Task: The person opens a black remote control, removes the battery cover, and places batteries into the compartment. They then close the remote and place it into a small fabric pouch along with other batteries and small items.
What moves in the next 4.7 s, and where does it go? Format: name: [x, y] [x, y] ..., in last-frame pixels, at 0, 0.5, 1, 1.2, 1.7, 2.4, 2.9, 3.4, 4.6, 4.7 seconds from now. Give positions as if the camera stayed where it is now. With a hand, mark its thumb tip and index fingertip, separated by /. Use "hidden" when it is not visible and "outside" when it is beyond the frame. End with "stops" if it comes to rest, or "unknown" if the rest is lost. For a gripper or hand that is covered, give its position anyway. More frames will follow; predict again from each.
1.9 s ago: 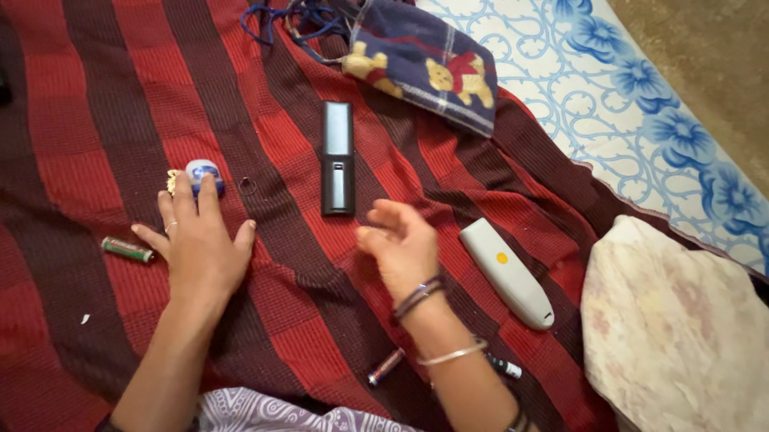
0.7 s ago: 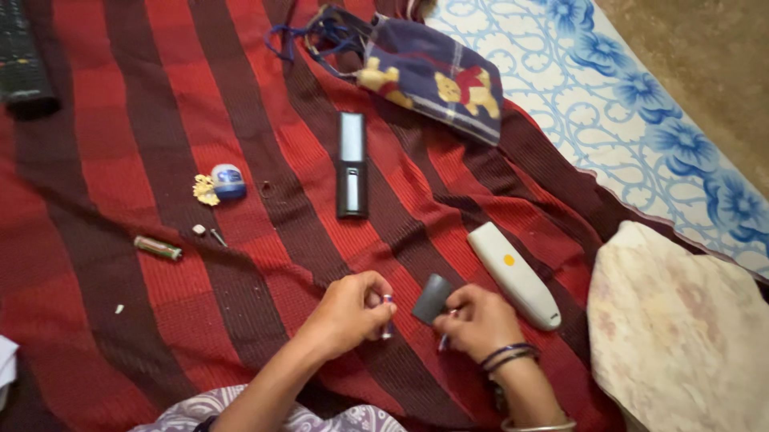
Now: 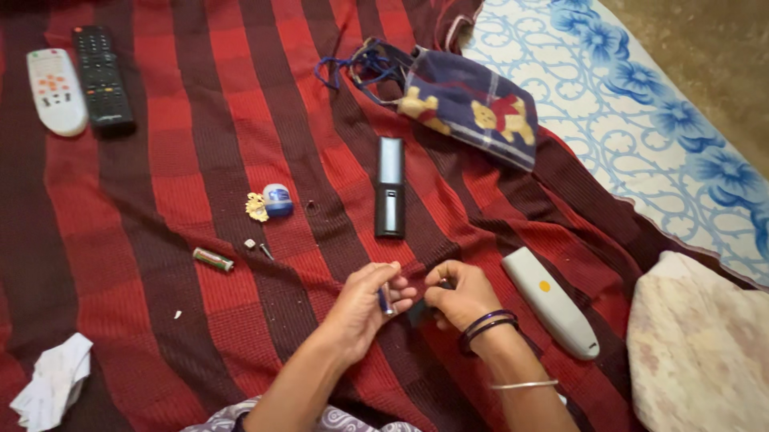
black battery cover: [421, 307] [381, 294] [382, 277] [378, 269] [383, 259] [384, 261] [378, 266] [370, 255] [370, 264] [372, 265]
blue battery: [386, 299] [375, 275] hidden hidden hidden hidden hidden hidden hidden hidden
blue battery: [427, 307] [386, 271] hidden hidden hidden hidden hidden hidden hidden hidden
black and white battery: hidden hidden hidden hidden hidden [415, 260] [392, 247] [421, 217] [438, 284] [438, 288]
left hand: [390, 260]/[395, 271] [377, 243]/[400, 254] [393, 259]/[396, 250] [386, 250]/[391, 241] [390, 241]/[395, 232] [375, 226]/[384, 226] [377, 231]/[375, 224] [358, 226]/[372, 224] [379, 230]/[376, 225] [380, 231]/[378, 226]
right hand: [425, 291]/[427, 283] [393, 279]/[392, 244] [522, 396]/[530, 338] [516, 379]/[522, 335] [436, 295]/[446, 280] [436, 250]/[427, 247] [393, 237]/[401, 226] [423, 203]/[432, 186] [422, 294]/[410, 270] [420, 293]/[413, 267]

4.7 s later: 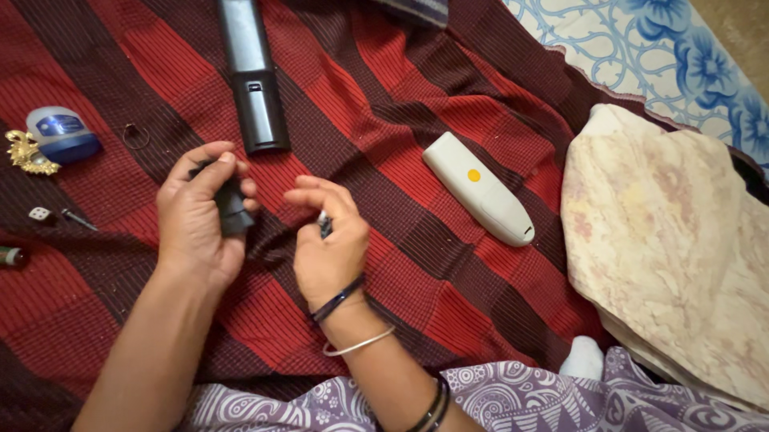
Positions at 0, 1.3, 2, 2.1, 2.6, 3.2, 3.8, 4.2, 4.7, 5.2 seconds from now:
black battery cover: [232, 206] [286, 175] [246, 173] [250, 179] [250, 183] [241, 182] [239, 183] [231, 185] [235, 180] [266, 188]
blue battery: hidden [277, 191] [223, 192] [226, 196] [225, 199] [219, 196] [217, 198] [212, 200] [215, 197] [239, 202]
blue battery: hidden hidden [233, 185] [236, 189] [234, 190] [228, 189] [225, 189] [218, 192] [224, 191] [249, 197]
black and white battery: [324, 224] [284, 215] [257, 212] [258, 215] [258, 217] [253, 214] [250, 216] [244, 218] [249, 220] [271, 225]
black and white battery: hidden hidden [239, 217] [241, 219] [242, 221] [237, 220] [233, 222] [225, 223] [231, 223] [256, 229]
small blue Vaseline jar: [63, 134] [63, 134] [63, 134] [63, 134] [124, 156] hidden hidden hidden hidden hidden
gold ornament: [29, 154] [29, 154] [29, 154] hidden hidden hidden hidden [95, 172] hidden hidden
thin metal ring: [136, 136] [136, 136] [136, 136] [136, 136] [136, 136] [123, 123] hidden hidden hidden hidden
left hand: [229, 154]/[226, 147] [249, 145]/[213, 104] [102, 162]/outside [139, 168]/[53, 118] [147, 167]/[110, 144] [140, 166]/[120, 131] [159, 166]/[145, 169] [110, 175]/[77, 148] [147, 172]/[126, 174] [190, 187]/[186, 181]
right hand: [309, 229]/[290, 198] [296, 161]/[265, 137] [257, 157]/[218, 144] [256, 160]/[214, 147] [254, 160]/[212, 148] [249, 161]/[207, 147] [247, 161]/[203, 147] [240, 162]/[198, 150] [245, 162]/[201, 150] [267, 168]/[238, 166]

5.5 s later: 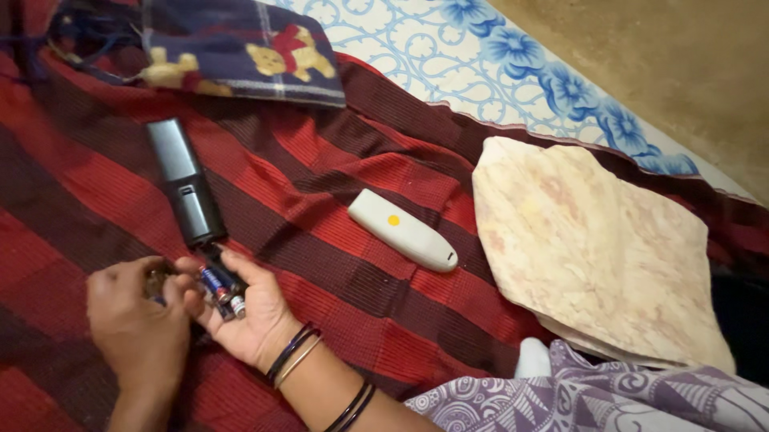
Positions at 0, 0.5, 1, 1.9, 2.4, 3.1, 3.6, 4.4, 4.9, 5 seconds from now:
blue teddy bear fabric pouch: [243, 52] [243, 52] [243, 52] [243, 52] [243, 52] [243, 52] [243, 52] [258, 53] outside outside
black battery cover: [225, 269] [209, 278] [189, 290] stops
blue battery: [220, 280] [196, 282] [207, 296] [220, 283] [226, 277] stops
black and white battery: [236, 301] hidden hidden hidden [253, 277] stops
black and white battery: [223, 308] hidden hidden hidden [240, 297] stops
left hand: [171, 281]/[158, 272] [176, 272]/[151, 255] [128, 277]/[75, 234] [265, 253]/[208, 204] [354, 239]/[326, 188] [189, 199]/[119, 160] [217, 163]/[183, 112] [192, 91]/[193, 60] outside outside
right hand: [227, 246]/[194, 254] [187, 285]/[193, 250] [171, 312]/[195, 249] [369, 172]/[397, 133] [398, 212]/[427, 159] [263, 253]/[278, 201] [247, 239]/[256, 193] [262, 224]/[266, 187] [260, 228]/[265, 191] [259, 230]/[262, 193]

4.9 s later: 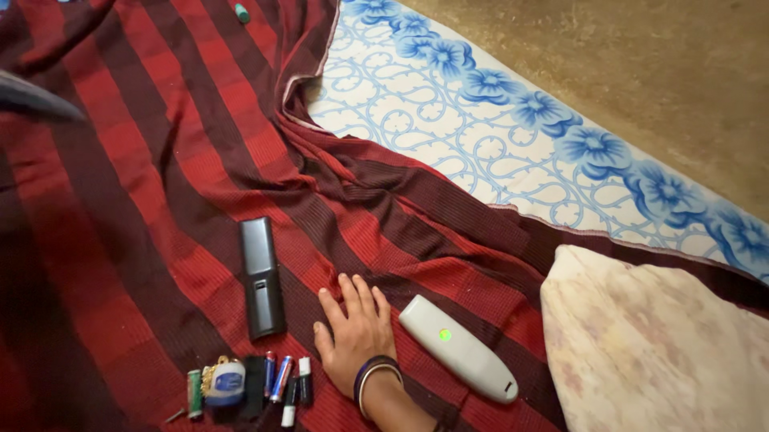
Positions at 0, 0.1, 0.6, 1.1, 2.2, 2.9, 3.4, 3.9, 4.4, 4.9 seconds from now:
blue teddy bear fabric pouch: [30, 96] [30, 129] [27, 307] [53, 272] [37, 255] [49, 294] [48, 308] [66, 309] [30, 308] [0, 263]
left hand: [83, 76]/[85, 55] [99, 106]/[102, 93] [170, 264]/[142, 229] [75, 283]/[62, 273] [121, 305]/[137, 304] [127, 364]/[129, 329] [98, 314]/[127, 335] [26, 312]/[67, 315] [21, 330]/[96, 350] outside/[20, 273]
right hand: [316, 328]/[325, 290] [315, 329]/[323, 291] [317, 330]/[324, 292] [319, 326]/[326, 288] [318, 323]/[324, 286] [321, 322]/[327, 287] [322, 324]/[327, 290] [317, 320]/[325, 285] [185, 327]/[169, 278] [130, 206]/[103, 179]

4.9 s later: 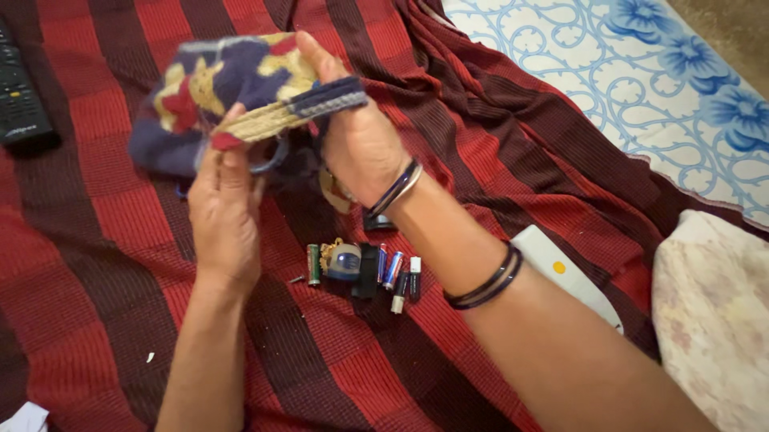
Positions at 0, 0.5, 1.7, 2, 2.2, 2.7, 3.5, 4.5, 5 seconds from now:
blue teddy bear fabric pouch: [234, 102] [246, 144] [250, 133] [256, 136] [257, 141] [258, 149] [287, 169] [285, 148] [281, 139]
left hand: [224, 152]/[238, 118] [244, 177]/[200, 158] [176, 164]/[236, 160] [143, 179]/[233, 160] [149, 183]/[198, 208] [125, 189]/[171, 198] [247, 188]/[257, 173] [336, 177]/[317, 181] [317, 157]/[288, 145]
right hand: [331, 73]/[301, 46] [332, 232]/[333, 159] [353, 214]/[335, 152] [376, 191]/[361, 164] [387, 174]/[378, 168] [438, 171]/[433, 166] [396, 221]/[377, 203] [332, 175]/[315, 131] [334, 184]/[308, 139]

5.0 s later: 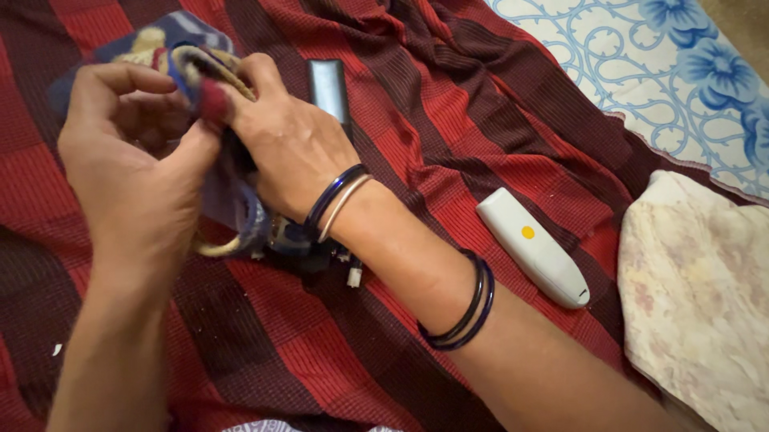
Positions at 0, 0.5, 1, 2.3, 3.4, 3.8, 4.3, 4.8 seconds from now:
black remote control: [330, 102] [330, 102] [330, 102] [330, 102] [330, 102] [260, 141] [101, 172] [71, 177]
blue teddy bear fabric pouch: [162, 78] [171, 104] [142, 99] [108, 77] [55, 52] [80, 66] [73, 60] [99, 63]
left hand: [215, 105]/[168, 86] [124, 146]/[148, 104] [197, 144]/[126, 94] [159, 183]/[176, 154] [150, 155]/[126, 106] [148, 160]/[127, 101] [156, 159]/[138, 94] [175, 165]/[160, 94]
right hand: [253, 141]/[207, 80] [282, 159]/[235, 80] [256, 182]/[203, 97] [289, 179]/[256, 110] [309, 188]/[294, 139] [344, 189]/[350, 128] [337, 241]/[336, 165] [279, 236]/[290, 170]

